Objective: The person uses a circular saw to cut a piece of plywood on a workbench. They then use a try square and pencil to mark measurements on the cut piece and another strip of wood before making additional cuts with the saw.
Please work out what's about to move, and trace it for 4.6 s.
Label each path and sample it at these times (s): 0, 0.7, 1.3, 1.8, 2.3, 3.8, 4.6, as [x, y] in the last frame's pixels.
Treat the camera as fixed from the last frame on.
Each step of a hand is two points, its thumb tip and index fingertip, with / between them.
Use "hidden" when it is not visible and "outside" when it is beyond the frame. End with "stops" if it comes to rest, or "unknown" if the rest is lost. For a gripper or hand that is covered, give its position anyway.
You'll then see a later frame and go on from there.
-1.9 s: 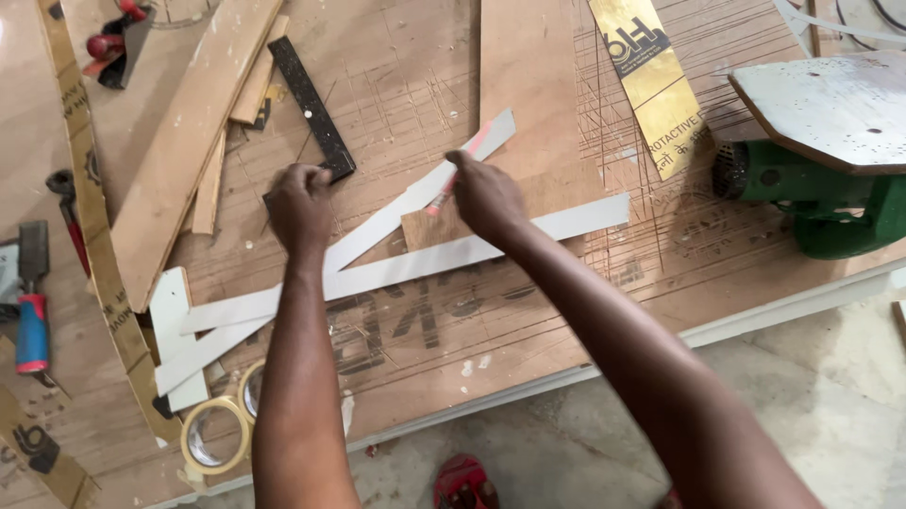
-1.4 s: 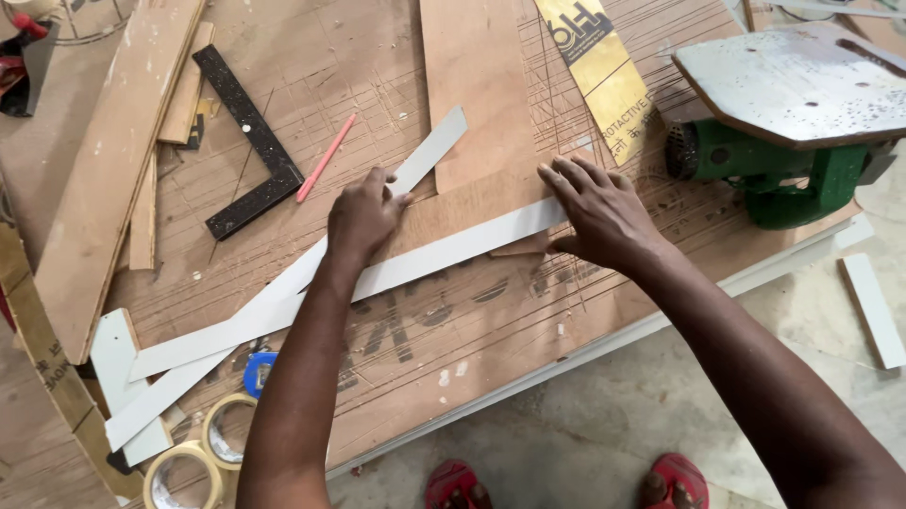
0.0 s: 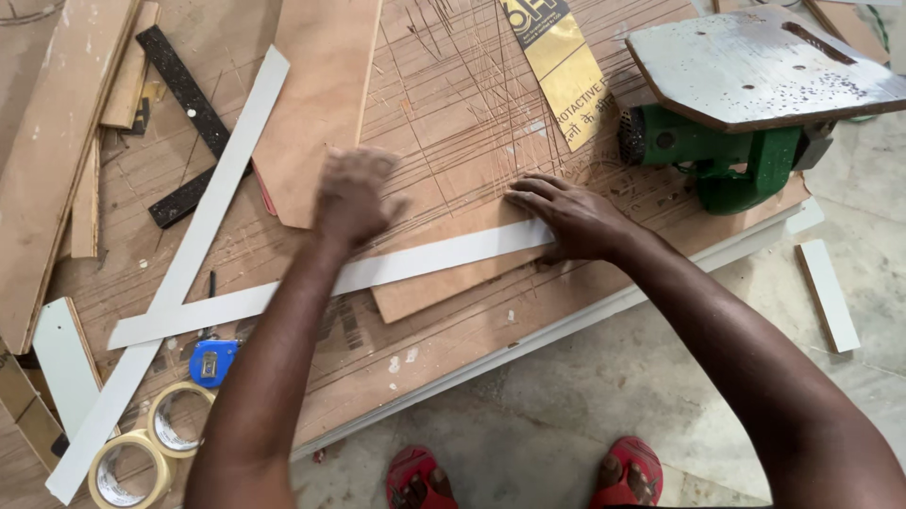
long white laminate strip: [343, 279] [317, 263] [296, 256] [207, 310] [267, 249] [271, 323] [301, 285]
short rectangular plywood piece: [460, 254] [468, 239] [605, 233] [827, 143] [682, 165] [464, 253] [625, 278]
left hand: [410, 201]/[398, 160] [461, 238]/[447, 215] [364, 195]/[373, 181] [377, 185]/[338, 114] [383, 168]/[334, 101] [395, 236]/[402, 215] [452, 229]/[440, 186]
right hand: [539, 264]/[509, 186] [529, 260]/[515, 161] [655, 309]/[687, 273] [858, 312]/[768, 267] [711, 333]/[704, 246] [271, 165]/[273, 146] [640, 358]/[659, 295]

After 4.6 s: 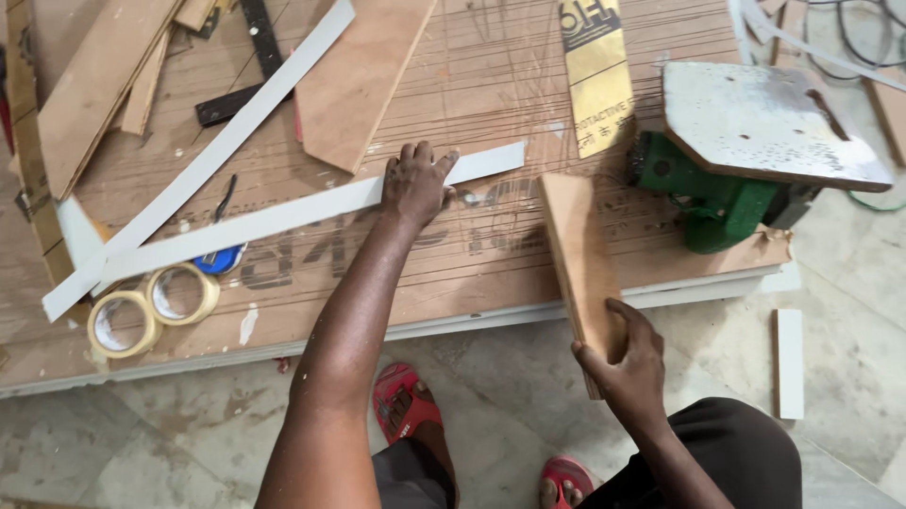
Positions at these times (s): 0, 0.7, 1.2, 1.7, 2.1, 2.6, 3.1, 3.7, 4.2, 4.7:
long white laminate strip: [314, 208] [313, 236] [307, 245] [308, 237] stops
short rectangular plywood piece: [583, 276] [493, 173] [490, 187] [485, 186] [485, 183] [482, 188] [465, 193] [461, 183] [459, 173] [459, 167]
green circular saw: [747, 156] [747, 156] [747, 156] [747, 156] [747, 156] [747, 156] [706, 143] [622, 177] [557, 164] [545, 148]
left hand: [454, 194]/[455, 152] [496, 201]/[478, 140] [485, 226]/[478, 181] [509, 235]/[497, 169] [509, 243]/[507, 156] [503, 242]/[492, 150] [472, 225]/[467, 142] [472, 231]/[467, 136] [466, 208]/[462, 127] [471, 210]/[462, 127]
right hand: [573, 348]/[610, 301] [483, 252]/[515, 201] [487, 263]/[516, 211] [484, 262]/[521, 206] [482, 267]/[533, 206] [702, 256]/[692, 255] [712, 200]/[708, 189] [632, 198]/[637, 180] [571, 187]/[575, 181] [560, 163]/[564, 159]

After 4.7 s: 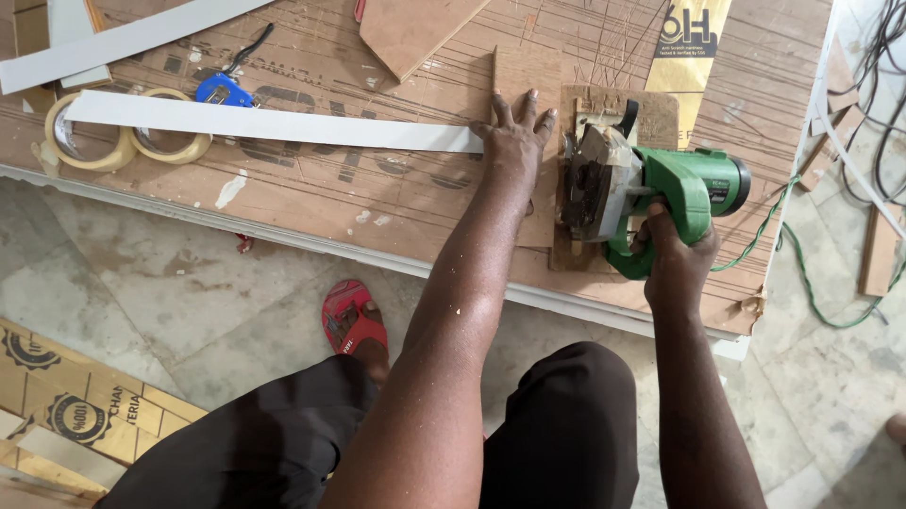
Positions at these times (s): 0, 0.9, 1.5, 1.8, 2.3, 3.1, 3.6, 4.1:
green circular saw: [644, 184] [644, 161] [648, 138] [651, 141] [644, 184] [643, 181] [643, 179] [642, 166]
left hand: [516, 197]/[551, 105] [502, 195]/[550, 107] [504, 179]/[548, 110] [515, 194]/[555, 110] [506, 186]/[551, 109] [519, 196]/[549, 114] [520, 189]/[553, 113] [526, 179]/[551, 117]
right hand: [653, 208]/[658, 206] [648, 186]/[651, 178] [654, 162]/[655, 153] [653, 168]/[657, 157] [646, 216]/[653, 204] [649, 214]/[651, 207] [649, 208]/[653, 197] [645, 195]/[650, 182]

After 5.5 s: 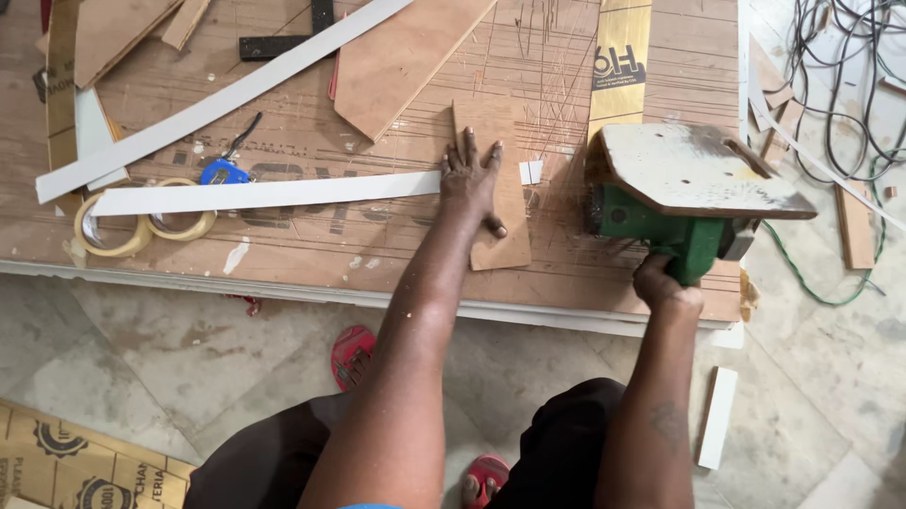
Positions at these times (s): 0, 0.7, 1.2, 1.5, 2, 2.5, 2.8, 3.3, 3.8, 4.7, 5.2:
long white laminate strip: [319, 191] [314, 204] [150, 102] outside outside outside hidden hidden hidden hidden hidden
long white laminate strip: [234, 96] [234, 96] [234, 96] [234, 96] [233, 56] [241, 74] [249, 68] [279, 78] [265, 100] [330, 164] [318, 157]
short rectangular plywood piece: [491, 185] [518, 186] [497, 187] [494, 179] [494, 162] [497, 153] [493, 169] [473, 178] [473, 178] [511, 198] [504, 158]
small laminate offcut: [531, 173] [531, 173] [531, 173] [531, 173] [531, 173] [531, 173] [531, 173] [516, 156] hidden hidden hidden
left hand: [502, 237]/[496, 137] [412, 198]/[402, 166] [299, 124]/[300, 130] outside [318, 77]/[303, 39] [288, 82]/[292, 49] [310, 84]/[325, 48] [322, 89]/[336, 53] [315, 99]/[327, 61] [393, 180]/[407, 148] [451, 181]/[460, 129]
right hand: [691, 245]/[687, 238] [643, 271]/[631, 263] [461, 242]/[498, 204] [466, 240]/[494, 211] [468, 231]/[498, 203] [466, 236]/[498, 200] [475, 254]/[495, 218] [514, 161]/[524, 161] [563, 106]/[577, 102] [485, 268]/[528, 235] [464, 247]/[511, 195]

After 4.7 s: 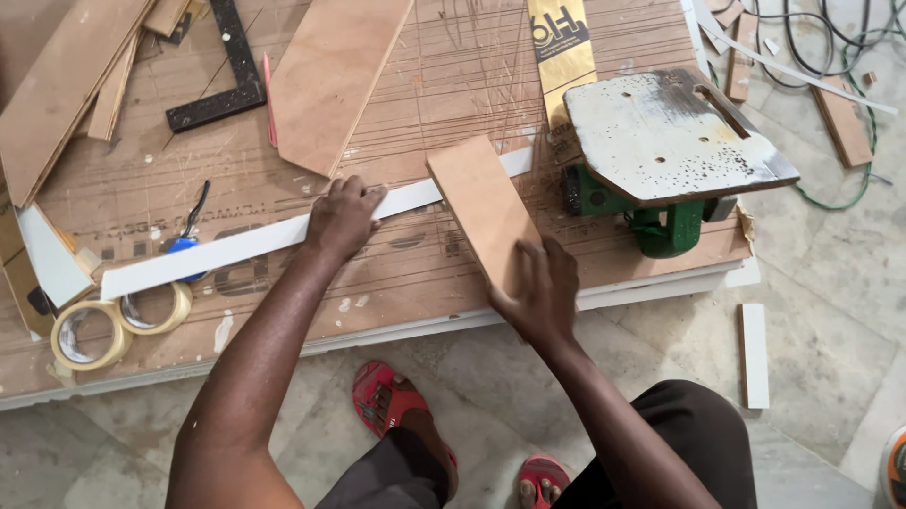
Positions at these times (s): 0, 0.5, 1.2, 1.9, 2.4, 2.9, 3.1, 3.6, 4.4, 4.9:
long white laminate strip: [319, 225] [303, 222] [293, 229] stops
short rectangular plywood piece: [490, 219] [473, 179] [493, 168] [499, 170] [498, 174] [471, 181] [461, 178] [435, 172] [422, 173] [423, 166]
green circular saw: [668, 161] [668, 161] [668, 161] [668, 161] [668, 161] [657, 161] [651, 137] [555, 169] [509, 160] [501, 132]
left hand: [379, 224]/[384, 189] [435, 210]/[428, 156] [478, 222]/[468, 151] [475, 234]/[470, 156] [487, 235]/[477, 149] [468, 236]/[467, 140] [461, 230]/[464, 141] [460, 231]/[451, 136] [458, 216]/[450, 141] [448, 204]/[448, 138]
right hand: [491, 286]/[524, 242] [466, 270]/[497, 206] [477, 273]/[509, 207] [477, 274]/[511, 204] [528, 257]/[543, 233] [668, 213]/[656, 208] [708, 204]/[696, 194] [577, 187]/[581, 168] [550, 190]/[555, 172] [540, 156]/[536, 136]

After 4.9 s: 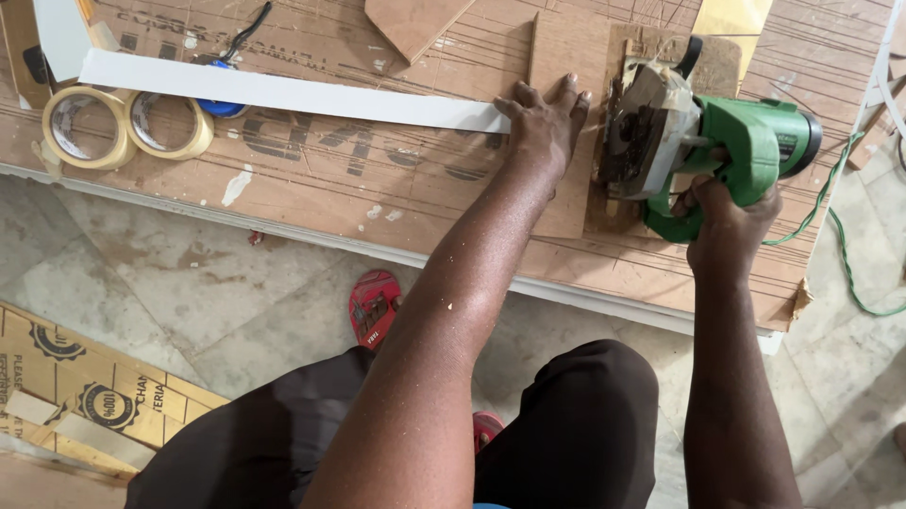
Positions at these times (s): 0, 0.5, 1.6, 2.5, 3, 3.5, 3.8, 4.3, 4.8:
green circular saw: [697, 141] [702, 129] [697, 131] [694, 132] [696, 122] [697, 149] [700, 162] [697, 161] [692, 158]
left hand: [536, 164]/[577, 89] [545, 161]/[558, 69] [545, 143]/[565, 70] [542, 168]/[571, 87] [533, 175]/[579, 102] [533, 145]/[580, 95] [537, 147]/[584, 94] stops
right hand: [703, 182]/[714, 158] [704, 165]/[714, 143] [704, 172]/[712, 144] [697, 177]/[707, 150] [693, 166]/[706, 137] [692, 198]/[707, 171] [693, 187]/[702, 178] [689, 194]/[696, 180] [685, 194]/[693, 185]

